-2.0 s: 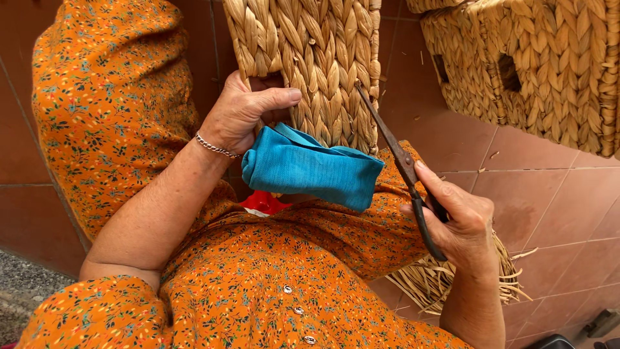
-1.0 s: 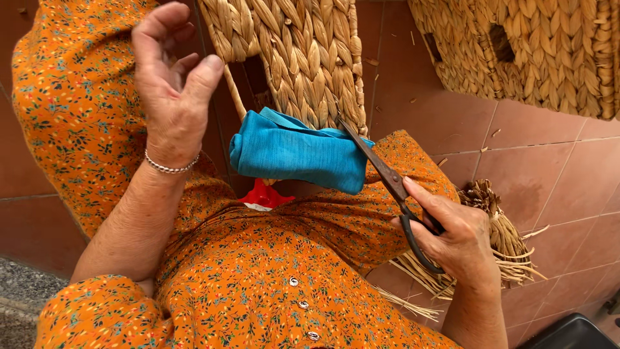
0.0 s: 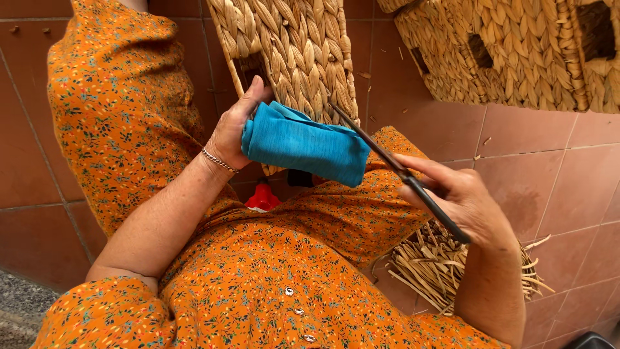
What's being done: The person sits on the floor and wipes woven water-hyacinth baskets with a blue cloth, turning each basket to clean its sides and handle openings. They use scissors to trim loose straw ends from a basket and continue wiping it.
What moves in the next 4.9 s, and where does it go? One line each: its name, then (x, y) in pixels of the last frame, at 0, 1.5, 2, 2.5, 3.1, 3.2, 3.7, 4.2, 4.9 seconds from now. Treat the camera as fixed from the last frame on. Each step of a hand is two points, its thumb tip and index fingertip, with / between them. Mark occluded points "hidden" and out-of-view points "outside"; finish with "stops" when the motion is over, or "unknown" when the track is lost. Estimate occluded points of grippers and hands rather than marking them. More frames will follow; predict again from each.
black-handled metal scissors: (405, 175) (383, 118) stops
folded blue cloth: (305, 145) (290, 44) (333, 120) outside (309, 153) (302, 143) (296, 110) (283, 31) (434, 97)
woven water-hyacinth basket: (291, 56) (305, 96) (288, 60) (301, 72) (301, 43) (301, 43) (305, 42) (301, 69) (275, 41)
left hand: (253, 80)/(287, 91) (276, 66)/(263, 8) (297, 140)/(317, 118) outside (297, 157)/(312, 122) (288, 153)/(296, 107) (262, 89)/(278, 83) (266, 94)/(280, 106) (235, 88)/(246, 88)
right hand: (411, 194)/(407, 158) (420, 127)/(431, 111) (326, 142)/(347, 86) (333, 132)/(351, 83) (304, 164)/(312, 106) (298, 152)/(304, 104) (321, 123)/(313, 89) (320, 55)/(300, 15) (434, 98)/(438, 80)

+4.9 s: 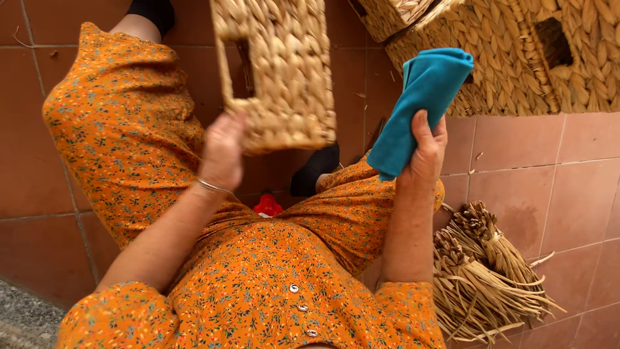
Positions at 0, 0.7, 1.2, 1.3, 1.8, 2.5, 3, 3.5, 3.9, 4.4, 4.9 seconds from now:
folded blue cloth: (418, 109) (319, 107) (331, 90) (300, 86) (288, 80) (264, 77) (214, 111) (344, 92) (205, 141) (278, 78) (334, 80)
woven water-hyacinth basket: (276, 68) (218, 88) (250, 96) (250, 100) (254, 112) (254, 114) (261, 109) (256, 111) (256, 109) (263, 119) (285, 121)
left hand: (239, 108)/(250, 109) (130, 121)/(161, 107) (173, 122)/(189, 125) (182, 127)/(194, 128) (189, 140)/(205, 140) (191, 133)/(209, 132) (193, 126)/(211, 125) (186, 123)/(204, 121) (178, 121)/(196, 119) (197, 130)/(216, 126) (206, 128)/(224, 127)
right hand: (420, 111)/(423, 96) (315, 100)/(319, 95) (324, 106)/(340, 89) (291, 106)/(311, 82) (300, 92)/(297, 70) (286, 95)/(271, 69) (239, 138)/(222, 111) (341, 107)/(355, 80) (231, 160)/(213, 141) (289, 101)/(287, 70) (339, 86)/(338, 55)

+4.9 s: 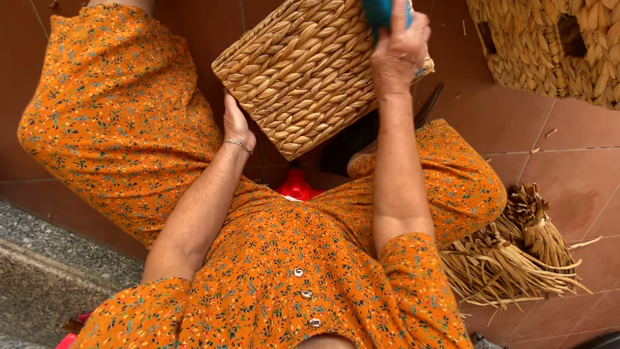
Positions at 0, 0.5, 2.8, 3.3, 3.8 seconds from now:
folded blue cloth: (386, 17) (279, 104) hidden outside outside
woven water-hyacinth basket: (315, 70) (321, 67) hidden outside outside
left hand: (221, 79)/(244, 74) (216, 43)/(203, 41) unknown
right hand: (390, 26)/outside (298, 118)/(281, 99) unknown

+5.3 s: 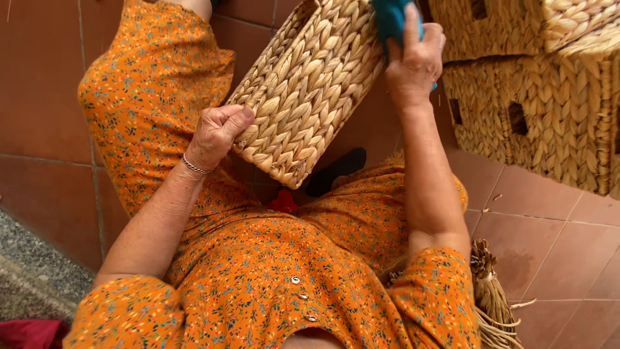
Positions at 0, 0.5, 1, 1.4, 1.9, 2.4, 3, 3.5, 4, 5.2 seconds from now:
folded blue cloth: (395, 24) (277, 101) (259, 131) (389, 9) (270, 121) (300, 59) outside (264, 85) (286, 45) (353, 31)
woven water-hyacinth basket: (310, 87) (303, 81) (313, 70) (305, 79) (314, 59) (305, 69) (301, 73) (301, 52) (302, 53) (293, 84)
left hand: (249, 113)/(252, 129) (240, 96)/(237, 105) (238, 95)/(242, 108) (246, 95)/(248, 118) (244, 82)/(243, 107) (248, 76)/(249, 94) (258, 76)/(257, 98) (245, 49)/(244, 64) (248, 44)/(250, 61) (229, 82)/(231, 101)
right hand: (392, 36)/(410, 1) (302, 107)/(287, 86) (282, 145)/(264, 126) (383, 22)/outside (298, 128)/(278, 110) (329, 82)/(313, 57) (380, 3)/outside (298, 94)/(277, 68) (305, 75)/(297, 40) (356, 55)/(363, 24)

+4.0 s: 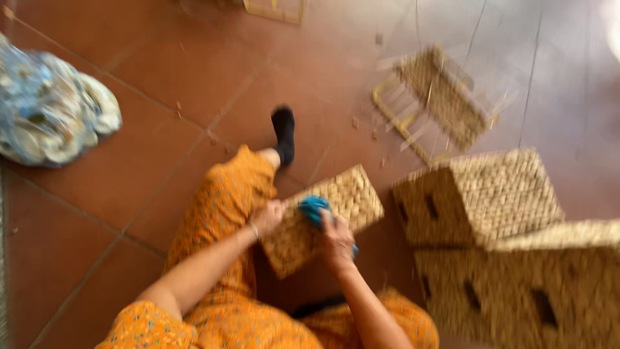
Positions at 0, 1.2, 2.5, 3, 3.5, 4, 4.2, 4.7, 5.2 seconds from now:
folded blue cloth: (316, 211) (359, 217) (367, 243) (398, 211) (320, 248) (352, 223) (309, 273) (369, 210) (391, 212)
woven water-hyacinth basket: (322, 219) (309, 237) (368, 223) (358, 235) (363, 230) (354, 239) (358, 234) (350, 238) (350, 238)
left hand: (288, 203)/(283, 213) (267, 221)/(261, 234) (314, 218)/(312, 226) (318, 222)/(317, 231) (308, 216)/(306, 229) (306, 212)/(307, 227) (308, 216)/(299, 230) (307, 215)/(297, 228) (310, 219)/(303, 232)
right hand: (322, 233)/(324, 211) (358, 231)/(366, 215) (364, 263)/(380, 242) (396, 226)/(409, 213) (338, 266)/(338, 247) (357, 247)/(363, 227) (327, 288)/(326, 265) (373, 233)/(378, 217) (398, 215)/(406, 204)

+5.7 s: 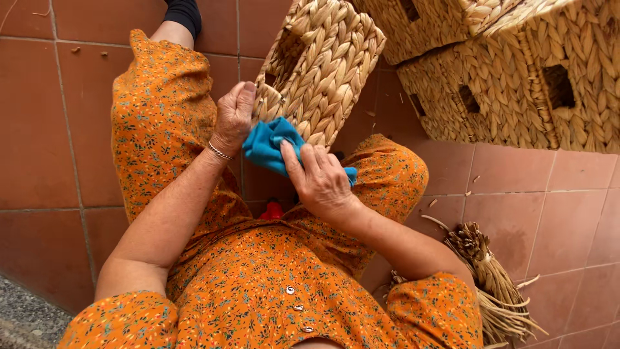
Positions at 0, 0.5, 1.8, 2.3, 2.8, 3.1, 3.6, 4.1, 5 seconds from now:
folded blue cloth: (276, 147) (332, 5) (322, 28) (273, 131) outside (272, 121) (346, 4) (282, 144) (414, 91)
woven water-hyacinth basket: (320, 73) (306, 81) (313, 75) (318, 56) (310, 71) (320, 58) (308, 73) (317, 65) (325, 86)
left hand: (251, 83)/(256, 100) (251, 86)/(254, 103) (251, 77)/(256, 97) (254, 70)/(261, 89) (253, 80)/(257, 99) (253, 75)/(261, 93) (250, 77)/(254, 98) (254, 76)/(261, 81) (270, 89)/(269, 99)
right hand: (303, 157)/(292, 132) (347, 17)/outside (350, 49)/(348, 20) (301, 141)/(288, 117) outside (301, 138)/(287, 114) outside (300, 163)/(289, 135) (401, 109)/(415, 88)

